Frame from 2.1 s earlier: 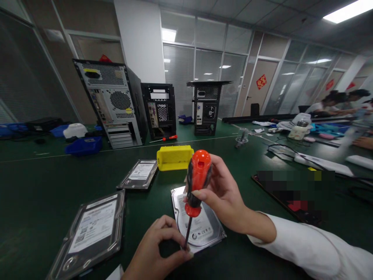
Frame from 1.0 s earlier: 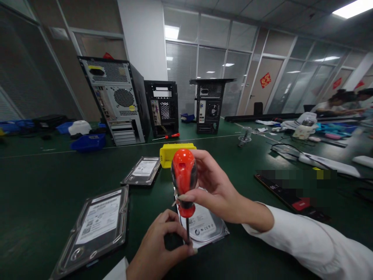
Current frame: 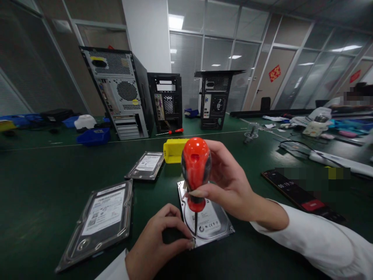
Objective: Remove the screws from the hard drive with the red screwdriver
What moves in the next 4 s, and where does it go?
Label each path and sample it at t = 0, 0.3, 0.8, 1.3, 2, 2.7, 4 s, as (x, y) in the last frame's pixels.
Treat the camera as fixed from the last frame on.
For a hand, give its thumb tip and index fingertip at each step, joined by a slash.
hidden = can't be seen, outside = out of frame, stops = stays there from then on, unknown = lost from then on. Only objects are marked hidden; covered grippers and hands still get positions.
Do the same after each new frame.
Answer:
left hand: (193, 244)/(192, 239) (195, 253)/(198, 241) (196, 249)/(196, 243) (192, 240)/(193, 241) (190, 242)/(192, 242) (191, 239)/(190, 241) (186, 238)/(192, 237)
right hand: (190, 197)/(194, 148) (193, 194)/(196, 147) (189, 196)/(192, 150) (188, 191)/(194, 149) (190, 186)/(197, 146) (190, 190)/(198, 148) (189, 186)/(197, 150)

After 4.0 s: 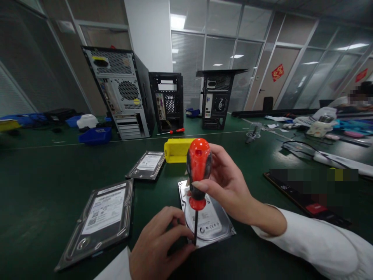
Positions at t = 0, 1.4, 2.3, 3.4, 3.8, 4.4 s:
red and black screwdriver: (198, 181) (202, 177) (202, 177) (214, 176) (210, 182) (207, 186)
left hand: (186, 239)/(192, 239) (196, 248)/(194, 241) (196, 248)/(195, 242) (187, 239)/(191, 213) (187, 243)/(195, 217) (198, 244)/(196, 227)
right hand: (190, 187)/(198, 150) (193, 184)/(203, 148) (193, 184)/(202, 147) (208, 185)/(216, 150) (201, 196)/(212, 155) (198, 215)/(209, 159)

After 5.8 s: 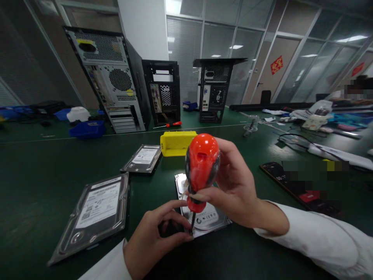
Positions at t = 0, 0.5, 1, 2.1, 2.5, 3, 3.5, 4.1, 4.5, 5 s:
red and black screwdriver: (201, 177) (200, 178) (201, 178) (189, 170) (201, 170) (198, 170) (200, 167) (201, 169) (207, 172) (205, 173)
gray hard drive with white label: (143, 158) (143, 158) (143, 158) (143, 158) (143, 158) (143, 158) (142, 160) (141, 161) (142, 172) (127, 179)
left hand: (192, 237)/(190, 207) (191, 237)/(189, 217) (188, 233)/(187, 227) (190, 235)/(195, 216) (194, 239)/(197, 215) (139, 141)/(134, 136) unknown
right hand: (189, 204)/(202, 145) (190, 204)/(202, 146) (191, 204)/(203, 148) (190, 157)/(168, 117) (184, 182)/(189, 142) (183, 173)/(187, 141) (187, 172)/(188, 141) (188, 174)/(190, 143) (191, 177)/(193, 146) (189, 178)/(191, 147)

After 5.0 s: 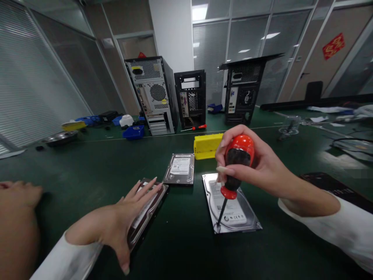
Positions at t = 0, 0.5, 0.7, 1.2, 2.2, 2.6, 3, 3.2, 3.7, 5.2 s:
red and black screwdriver: (235, 170) (233, 169) (234, 168) (234, 167) (236, 168) (237, 167) (237, 168) (237, 168) (240, 169) (215, 171)
dark hard drive with white label: (140, 214) (133, 207) (134, 205) (135, 204) (138, 202) (141, 201) (141, 201) (140, 201) (142, 201) (162, 190)
left hand: (124, 279)/(157, 187) (156, 224)/(170, 215) (157, 223)/(171, 221) (153, 225)/(167, 224) (134, 221)/(163, 210) (136, 222)/(159, 205) unknown
right hand: (222, 173)/(224, 150) (222, 169)/(224, 147) (224, 168)/(226, 147) (225, 169)/(229, 147) (225, 170)/(231, 148) (225, 169)/(231, 147) (226, 170)/(231, 146) (227, 170)/(231, 147) (228, 172)/(232, 148) (214, 144)/(195, 156)

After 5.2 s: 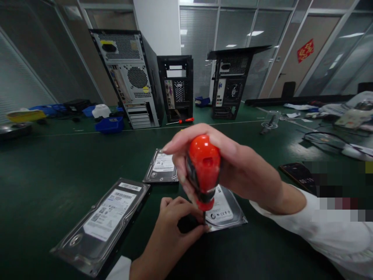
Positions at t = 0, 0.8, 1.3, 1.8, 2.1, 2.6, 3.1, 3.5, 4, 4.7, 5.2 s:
red and black screwdriver: (203, 176) (221, 169) (225, 172) (211, 168) (216, 166) (217, 174) (219, 170) (211, 167) (206, 167) (213, 164) (217, 165)
left hand: (202, 227)/(203, 220) (158, 223)/(164, 201) (210, 228)/(211, 222) (207, 229)/(208, 222) (167, 172)/(169, 151) (202, 226)/(203, 212) (206, 228)/(205, 214) (208, 229)/(207, 215) (204, 228)/(206, 218) stops
right hand: (203, 135)/(174, 153) (202, 175)/(209, 138) (199, 169)/(202, 150) (203, 146)/(182, 135) (198, 175)/(202, 142) (204, 182)/(199, 148) (210, 174)/(204, 148) (209, 137)/(186, 142) (201, 146)/(183, 140) (200, 170)/(197, 133) (201, 179)/(204, 137)

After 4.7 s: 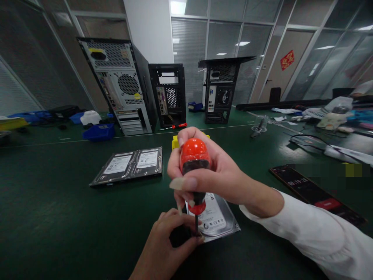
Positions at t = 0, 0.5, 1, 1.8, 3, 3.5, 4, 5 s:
left hand: (198, 239)/(200, 227) (198, 240)/(201, 228) (197, 243)/(198, 225) (200, 237)/(199, 234) stops
right hand: (181, 188)/(180, 147) (182, 198)/(188, 152) (181, 196)/(185, 156) (177, 165)/(161, 159) (185, 180)/(181, 151) (184, 182)/(185, 150) (184, 160)/(171, 147) (188, 152)/(163, 158)

